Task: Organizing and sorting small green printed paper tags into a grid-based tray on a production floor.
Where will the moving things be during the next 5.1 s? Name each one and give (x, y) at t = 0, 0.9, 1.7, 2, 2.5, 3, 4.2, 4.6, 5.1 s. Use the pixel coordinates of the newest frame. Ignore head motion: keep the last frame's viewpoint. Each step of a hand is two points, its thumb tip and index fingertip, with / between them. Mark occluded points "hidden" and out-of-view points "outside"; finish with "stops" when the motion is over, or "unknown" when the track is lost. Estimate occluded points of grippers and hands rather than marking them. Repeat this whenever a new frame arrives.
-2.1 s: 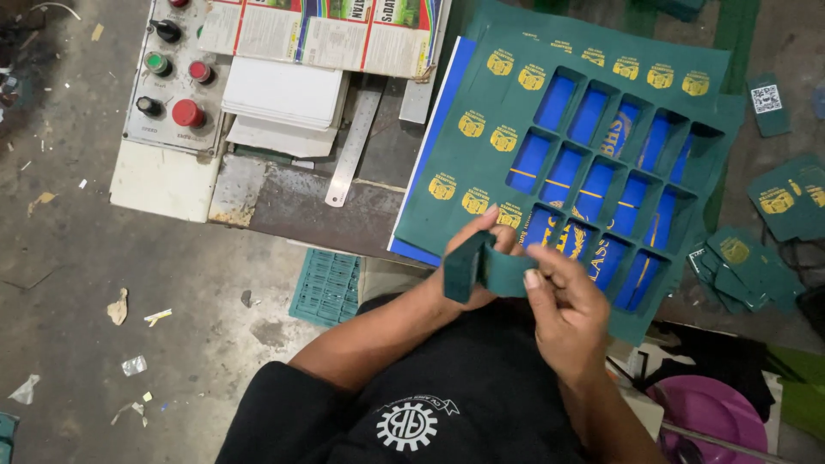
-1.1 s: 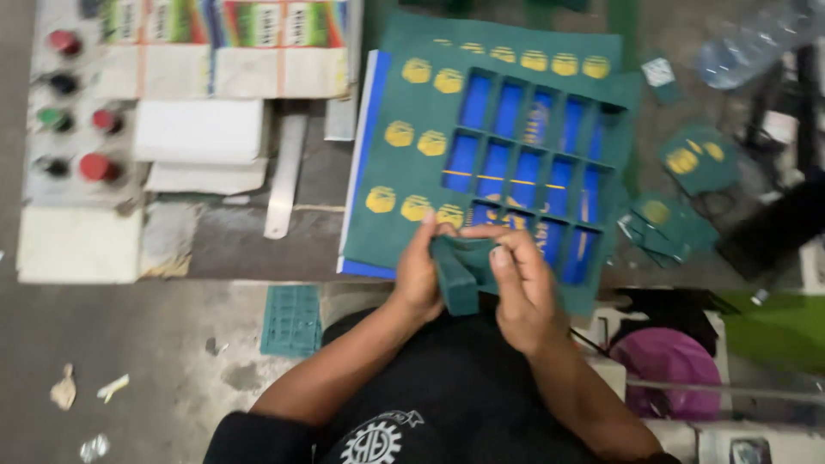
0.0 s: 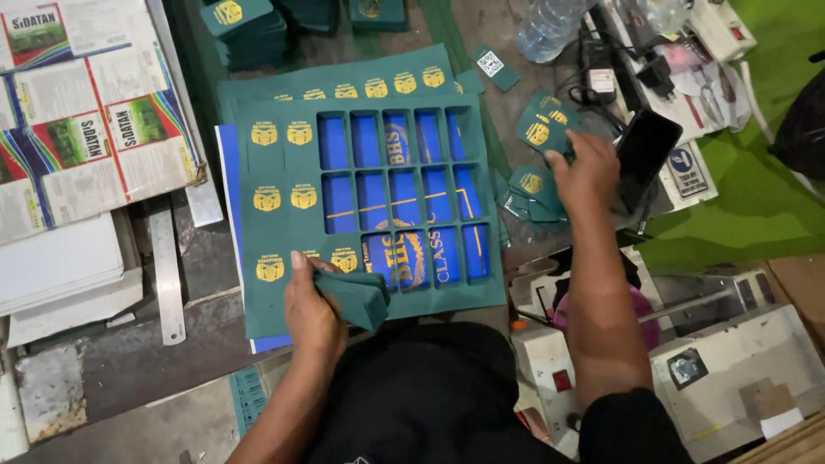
stack of green tags: (353, 296) (362, 301) (375, 292) (313, 304) (312, 293) (312, 290) (392, 7) (385, 12) (380, 14)
single green tag with yellow logo: hidden (558, 137) (370, 295) hidden hidden hidden hidden hidden hidden
left hand: (290, 257)/(327, 269) (300, 266)/(341, 283) (352, 266)/(351, 276) (320, 318)/(277, 294) (301, 309)/(274, 282) (287, 320)/(261, 280) (307, 292)/(285, 266) (309, 293)/(286, 267) (308, 282)/(281, 255)
right hand: (552, 154)/(573, 131) (572, 142)/(578, 134) (372, 284)/(372, 257) (336, 310)/(314, 286) (335, 292)/(307, 269) (351, 285)/(311, 261) (417, 1)/(415, 8) (403, 2)/(411, 7) outside

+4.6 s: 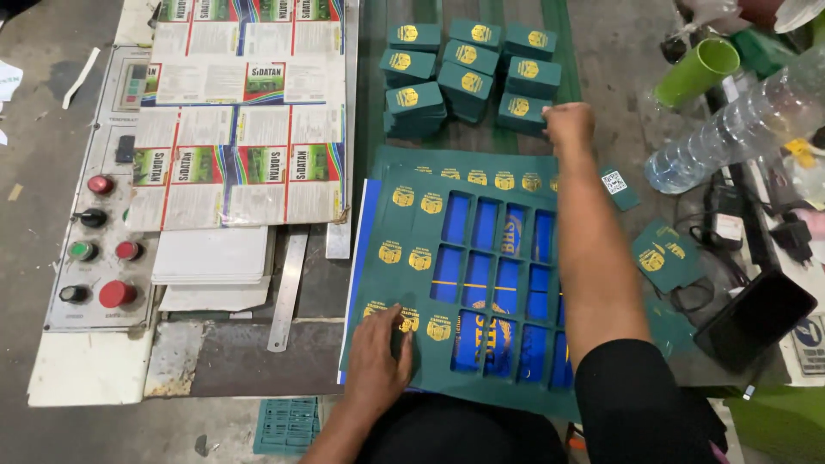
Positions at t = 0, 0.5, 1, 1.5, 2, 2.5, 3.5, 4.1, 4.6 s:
stack of green tags: (437, 336) (437, 336) (436, 340) (435, 343) (434, 346) (439, 349) (448, 359) (464, 335) (458, 319)
die-cut green sheets forming a grid: (474, 284) (474, 284) (474, 284) (477, 289) (470, 288) (476, 292) (471, 299) (502, 282) (494, 278)
left hand: (408, 335)/(398, 306) (411, 325)/(398, 295) (453, 320)/(452, 295) (454, 319)/(450, 310) (447, 325)/(440, 314) (440, 323)/(436, 315) (432, 284)/(429, 277) (467, 296)/(440, 291) (461, 336)/(438, 322)
right hand: (543, 108)/(548, 113) (556, 108)/(577, 92) (501, 356)/(486, 334) (480, 335)/(469, 329) (471, 322)/(463, 330) (473, 306)/(458, 318) (469, 299)/(450, 332) (476, 283)/(459, 305) (469, 268)/(433, 282)

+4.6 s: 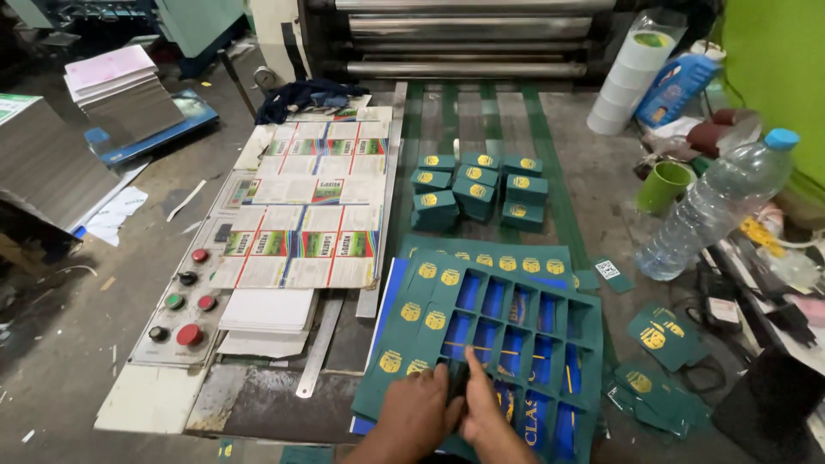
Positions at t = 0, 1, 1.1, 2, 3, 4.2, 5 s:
stack of green tags: (456, 383) (404, 347) (405, 346) (407, 359) (414, 354) (462, 359) (467, 384)
left hand: (459, 401)/(438, 385) (408, 354)/(403, 351) (407, 351)/(402, 351) (408, 374)/(398, 357) (393, 375)/(394, 347) (423, 303)/(437, 335) (469, 334)/(453, 342)
right hand: (470, 345)/(438, 358) (443, 361)/(432, 363) (442, 368)/(439, 365) (425, 368)/(409, 337) (429, 364)/(424, 334) (489, 368)/(475, 335) (467, 408)/(474, 361)

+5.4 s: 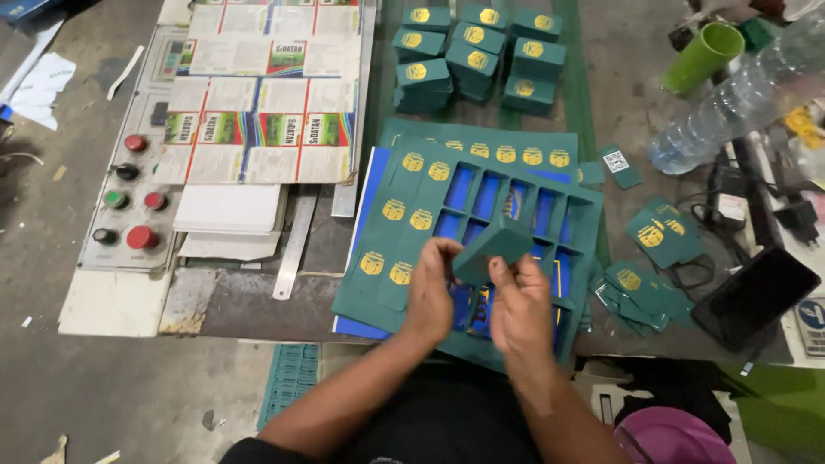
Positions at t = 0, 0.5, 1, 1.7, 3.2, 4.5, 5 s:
stack of green tags: (491, 250) (480, 262) (456, 268) (428, 269) (420, 270) (415, 273) (409, 274)
left hand: (432, 252)/(459, 253) (464, 258)/(453, 252) (429, 217)/(442, 249) (414, 235)/(426, 253) (413, 233)/(414, 262) (414, 236)/(417, 259) (410, 233)/(415, 268)
right hand: (498, 263)/(499, 249) (498, 280)/(502, 258) (463, 288)/(463, 253) (437, 264)/(431, 248) (438, 269)/(433, 250) (438, 266)/(428, 251) (440, 269)/(434, 265)

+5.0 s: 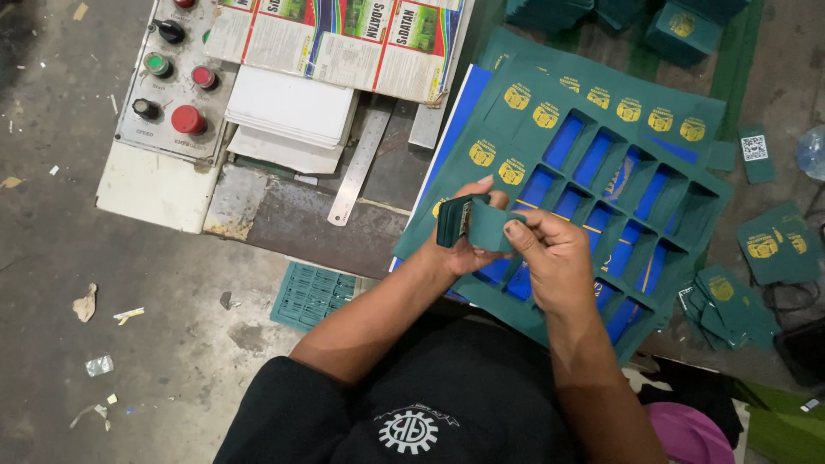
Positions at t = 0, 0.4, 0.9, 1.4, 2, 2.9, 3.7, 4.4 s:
left hand: (484, 173)/(480, 218) (483, 173)/(480, 217) (480, 174)/(478, 216) (481, 174)/(479, 216) (481, 175)/(480, 216) (481, 175)/(480, 218) (481, 175)/(483, 214) (479, 173)/(490, 202)
right hand: (511, 226)/(503, 219) (512, 225)/(502, 218) (512, 226)/(501, 218) (513, 225)/(500, 217) (511, 226)/(505, 220) (512, 226)/(500, 219) (513, 225)/(502, 219) (473, 253)/(496, 220)

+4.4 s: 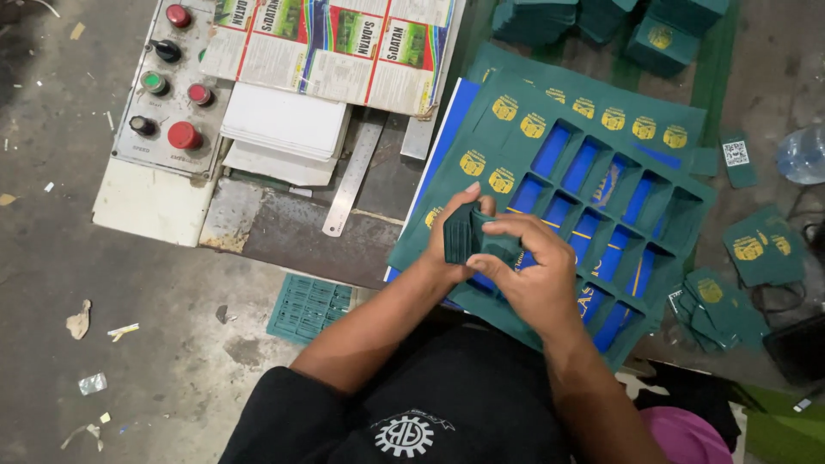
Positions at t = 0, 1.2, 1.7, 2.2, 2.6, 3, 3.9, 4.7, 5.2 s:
stack of green tags: (473, 237) (468, 227) (467, 225) (467, 221) (467, 221) (469, 225) (511, 241) (519, 221) (498, 226)
single green tag with yellow logo: hidden (507, 220) (793, 247) (775, 247) (765, 246) stops
single green tag with yellow logo: hidden hidden hidden hidden hidden (780, 250) (739, 257) (517, 237) (494, 231)
left hand: (472, 184)/(483, 212) (469, 177)/(485, 202) (469, 175)/(482, 210) (471, 169)/(486, 206) (469, 167)/(485, 203) (468, 171)/(484, 206) (474, 187)/(489, 213) (485, 175)/(480, 198) (467, 186)/(453, 210)
right hand: (468, 260)/(489, 228) (526, 221)/(525, 218) (810, 290)/outside (767, 268)/(816, 263) (741, 270)/(789, 266) (768, 267)/(797, 270) (774, 281)/(786, 272) (550, 232)/(564, 224) (516, 233)/(518, 186)

